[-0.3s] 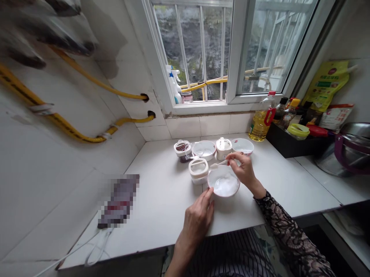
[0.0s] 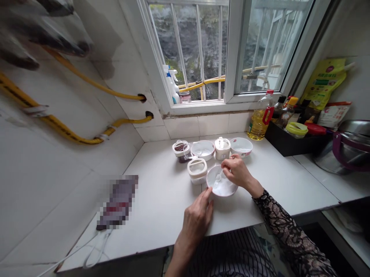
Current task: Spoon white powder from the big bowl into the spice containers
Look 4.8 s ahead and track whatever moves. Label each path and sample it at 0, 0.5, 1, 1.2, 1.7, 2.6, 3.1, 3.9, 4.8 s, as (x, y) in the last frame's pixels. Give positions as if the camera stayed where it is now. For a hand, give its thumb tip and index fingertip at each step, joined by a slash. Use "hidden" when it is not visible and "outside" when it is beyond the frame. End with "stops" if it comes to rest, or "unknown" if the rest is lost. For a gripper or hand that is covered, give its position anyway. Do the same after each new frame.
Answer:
small white plastic spoon: (220, 175) (218, 177) (219, 179) (219, 176) (218, 176) (211, 161) (220, 163) (219, 176) (220, 178)
right hand: (225, 167)/(222, 171) (226, 167)/(222, 172) (224, 168)/(220, 173) (225, 167)/(221, 172) (226, 168)/(222, 170) (222, 157)/(218, 158) (229, 159)/(224, 161) (227, 166)/(223, 169) (227, 168)/(224, 171)

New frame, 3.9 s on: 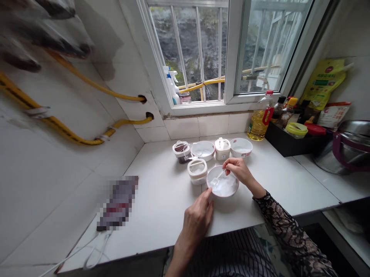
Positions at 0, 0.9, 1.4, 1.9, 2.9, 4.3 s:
small white plastic spoon: (219, 176) (221, 178) (219, 179) (219, 168) (219, 180) (205, 168)
right hand: (227, 167)/(223, 170) (227, 168)/(224, 172) (224, 170)/(221, 175) (228, 160)/(225, 162) (222, 173)/(219, 178) (215, 166)/(208, 168)

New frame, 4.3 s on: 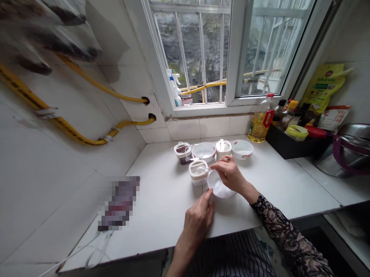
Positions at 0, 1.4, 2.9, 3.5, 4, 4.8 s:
small white plastic spoon: (206, 169) (220, 178) (218, 177) (217, 181) (217, 183) (220, 179)
right hand: (216, 167)/(210, 170) (228, 170)/(223, 173) (224, 169)/(219, 173) (220, 174)/(216, 178) (220, 172)/(215, 175) (224, 173)/(219, 179)

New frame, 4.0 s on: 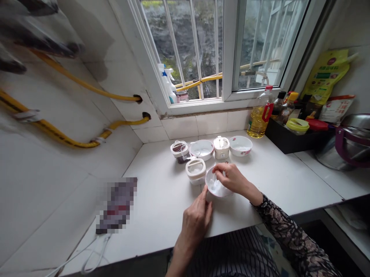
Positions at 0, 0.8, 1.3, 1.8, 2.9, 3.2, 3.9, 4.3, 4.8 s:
small white plastic spoon: (215, 182) (218, 177) (217, 179) (216, 181) (218, 176) (217, 177) (215, 177) (218, 171) (198, 164)
right hand: (217, 170)/(212, 173) (221, 171)/(217, 177) (221, 169)/(217, 175) (219, 171)/(215, 177) (224, 167)/(220, 171) (222, 170)/(218, 176) (220, 168)/(218, 174) (224, 160)/(222, 165) (214, 165)/(204, 165)

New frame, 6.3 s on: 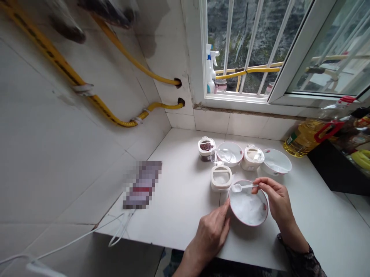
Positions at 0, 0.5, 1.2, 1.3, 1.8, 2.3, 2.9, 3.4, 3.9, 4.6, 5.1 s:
small white plastic spoon: (245, 188) (227, 179) (242, 192) (242, 196) (244, 198) (248, 193) (246, 181) (244, 181) (244, 201) (249, 195) (241, 179)
left hand: (227, 217)/(230, 198) (226, 218)/(230, 198) (226, 217)/(231, 199) (226, 217)/(230, 199) (226, 217)/(230, 199) (226, 217)/(230, 198) (223, 217)/(233, 205) stops
right hand: (258, 181)/(254, 183) (244, 188)/(231, 186) (251, 194)/(244, 196) (251, 196)/(244, 200) (254, 192)/(248, 198) (261, 186)/(256, 190) (260, 180)/(255, 181) (260, 190)/(252, 188) (250, 197)/(245, 202) (261, 187)/(257, 192) (257, 180)/(250, 179)

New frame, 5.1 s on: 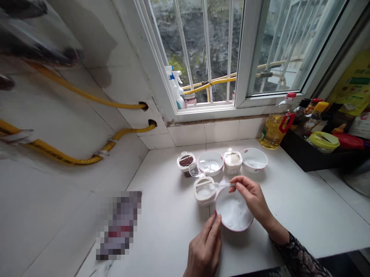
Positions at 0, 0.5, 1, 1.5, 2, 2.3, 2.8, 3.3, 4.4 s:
small white plastic spoon: (222, 185) (226, 187) (236, 197) (228, 203) (232, 200) (231, 201) (229, 200) (230, 200) (232, 196)
right hand: (235, 182)/(231, 183) (238, 188)/(230, 190) (241, 190)/(237, 196) (237, 195)/(231, 203) (241, 191)/(236, 197) stops

